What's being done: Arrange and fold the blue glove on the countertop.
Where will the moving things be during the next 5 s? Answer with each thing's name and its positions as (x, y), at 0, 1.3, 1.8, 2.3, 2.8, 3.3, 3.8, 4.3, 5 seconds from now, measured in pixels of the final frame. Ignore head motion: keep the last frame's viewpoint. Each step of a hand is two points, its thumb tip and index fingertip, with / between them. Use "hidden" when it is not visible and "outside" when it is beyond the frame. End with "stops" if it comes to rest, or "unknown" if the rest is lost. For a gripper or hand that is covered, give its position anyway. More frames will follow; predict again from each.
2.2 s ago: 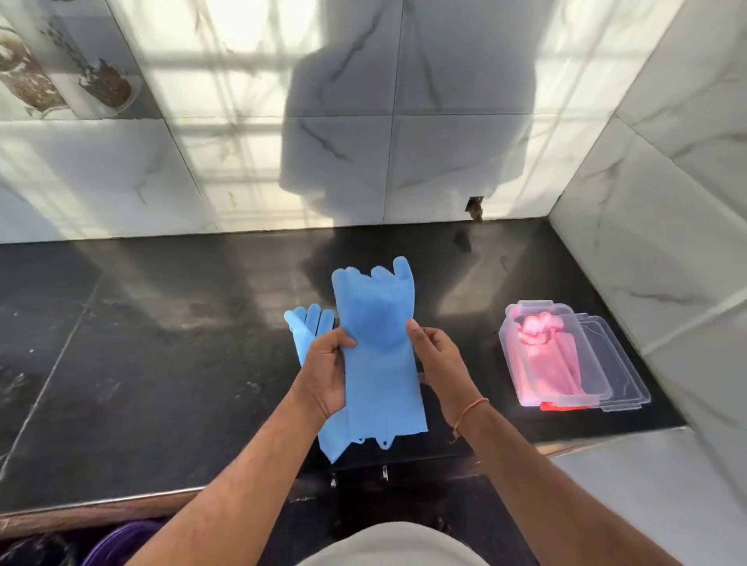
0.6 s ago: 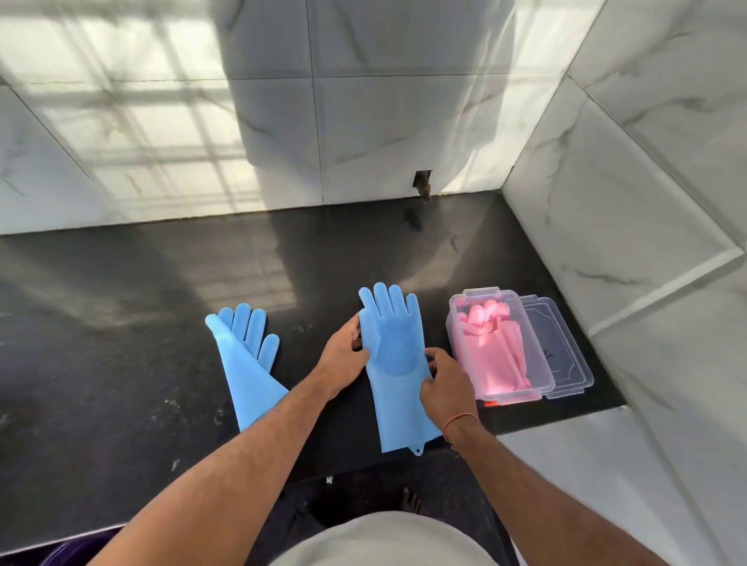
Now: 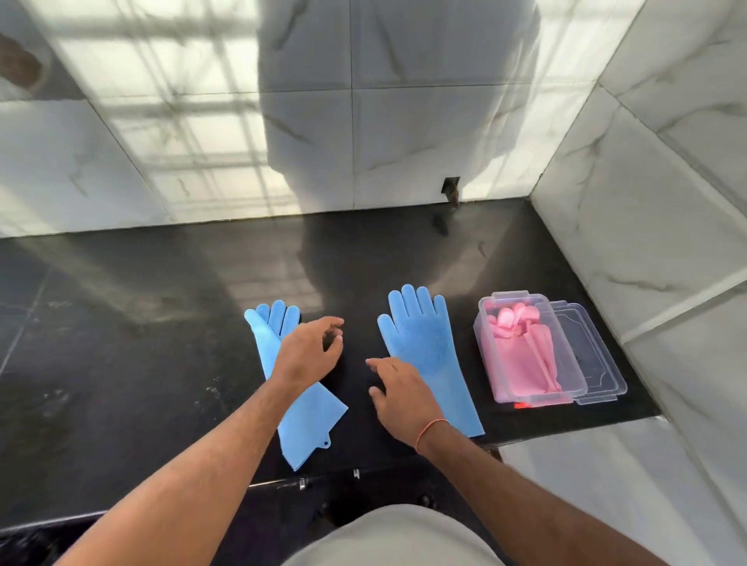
blue rubber glove: (428, 356) (428, 356) (428, 356) (428, 356) (428, 356) (431, 364) (427, 373) (400, 354) (342, 363)
blue rubber glove: (294, 391) (227, 400) (289, 385) (331, 373) (339, 372) (293, 439) stops
left hand: (336, 336)/(338, 319) (261, 393)/(259, 356) (315, 380)/(308, 344) (343, 373)/(337, 338) (343, 371)/(337, 337) (430, 345)/(430, 319) (450, 327)/(440, 314) (393, 302)/(393, 289) (304, 324)/(303, 324)
right hand: (374, 386)/(370, 358) (279, 391)/(281, 400) (335, 375)/(335, 378) (362, 377)/(366, 373) (366, 376)/(374, 368) (442, 405)/(454, 373) (455, 418)/(465, 391) (413, 405)/(405, 382) (337, 419)/(327, 390)

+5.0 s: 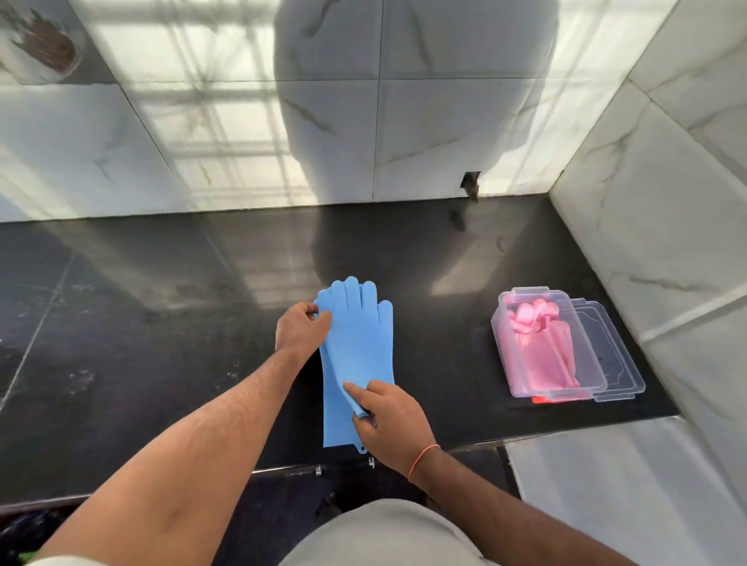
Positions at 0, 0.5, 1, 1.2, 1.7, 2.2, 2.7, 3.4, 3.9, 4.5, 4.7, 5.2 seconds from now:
blue rubber glove: (361, 354) (353, 357) (355, 358) (354, 361) (354, 368) (357, 369) (357, 370) (360, 379) (359, 391) (355, 362) stops
left hand: (323, 313)/(322, 313) (311, 318)/(311, 326) (314, 326)/(310, 331) (313, 347)/(310, 355) (324, 405)/(323, 411) (334, 417)/(331, 416) (332, 431)/(323, 414) (336, 463)/(343, 440) (335, 438)/(347, 431) (327, 363)/(322, 363) (328, 358)/(317, 359) (332, 359)/(327, 360)
right hand: (359, 406)/(347, 379) (339, 419)/(328, 393) (344, 438)/(333, 407) (357, 418)/(362, 399) (383, 409)/(393, 411) (392, 410)/(398, 418) (393, 423)/(400, 406) (405, 459)/(387, 433) (392, 430)/(389, 424) (375, 330)/(375, 329) (371, 322)/(374, 325) (372, 358)/(396, 346)

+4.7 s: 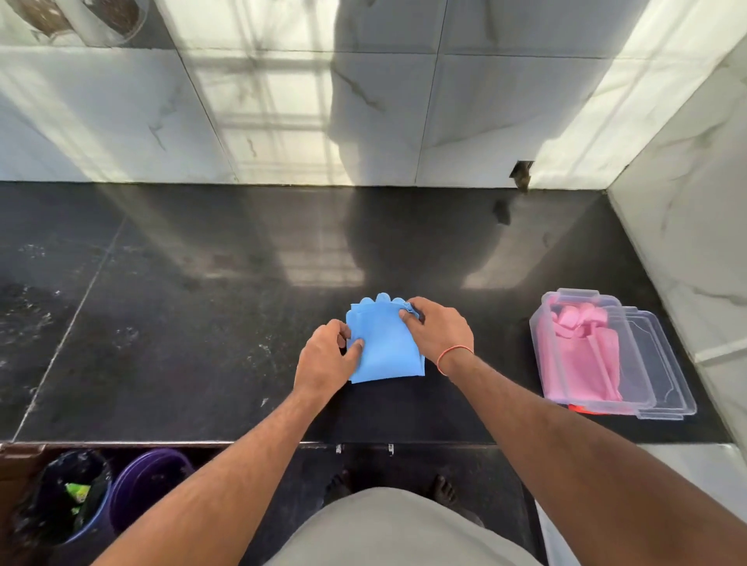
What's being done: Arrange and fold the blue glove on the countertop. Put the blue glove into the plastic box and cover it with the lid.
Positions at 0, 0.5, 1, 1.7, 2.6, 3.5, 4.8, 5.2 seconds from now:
blue rubber glove: (385, 343) (386, 344) (404, 341) (572, 342) (603, 349) (572, 351) (466, 330) (487, 333)
clear plastic box with red latches: (589, 352) (589, 352) (589, 352) (589, 352) (589, 352) (588, 350) (463, 331) (472, 332)
left hand: (358, 340)/(347, 340) (361, 342)/(356, 342) (393, 338)/(385, 322) (557, 327)/(548, 310) (586, 328)/(563, 294) (563, 336)/(598, 341) (459, 333)/(448, 333) (490, 312)/(469, 305)
right hand: (405, 309)/(407, 313) (402, 345)/(426, 336) (414, 343)/(418, 335) (589, 327)/(594, 322) (619, 339)/(645, 315) (582, 365)/(584, 342) (483, 340)/(470, 333) (527, 341)/(525, 321)

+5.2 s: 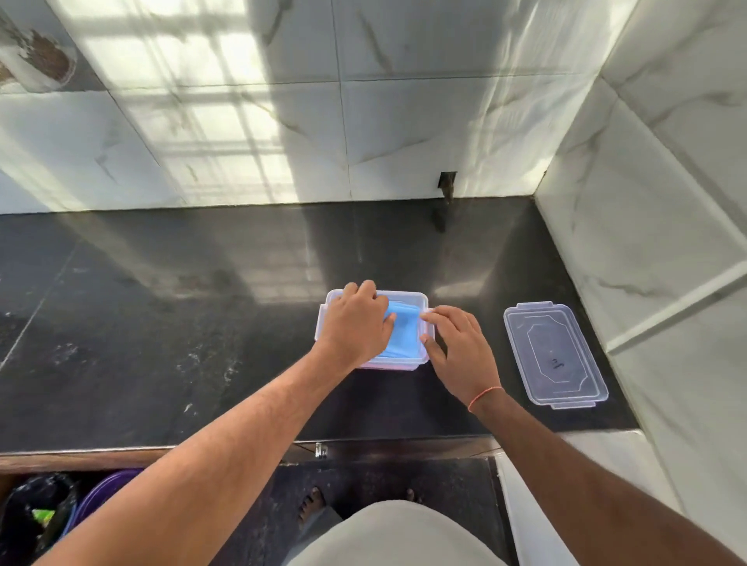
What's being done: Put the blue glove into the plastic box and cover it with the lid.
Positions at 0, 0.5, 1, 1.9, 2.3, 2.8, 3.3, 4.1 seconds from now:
blue rubber glove: (391, 330) (375, 324) stops
clear plastic lid: (554, 355) (554, 355) (545, 359) (407, 272) (374, 313) (380, 323) stops
left hand: (390, 310)/(377, 305) (521, 328)/(534, 300) (514, 314)/(515, 310) (350, 253)/(364, 243) (319, 303)/(317, 302) (330, 317)/(322, 314) (331, 317)/(322, 318) (328, 317)/(329, 309)
right hand: (429, 337)/(427, 318) (559, 393)/(577, 388) (574, 407)/(586, 403) (469, 304)/(465, 290) (433, 311)/(431, 311) (423, 327)/(433, 322) (419, 330)/(431, 331) (419, 329)/(421, 318)

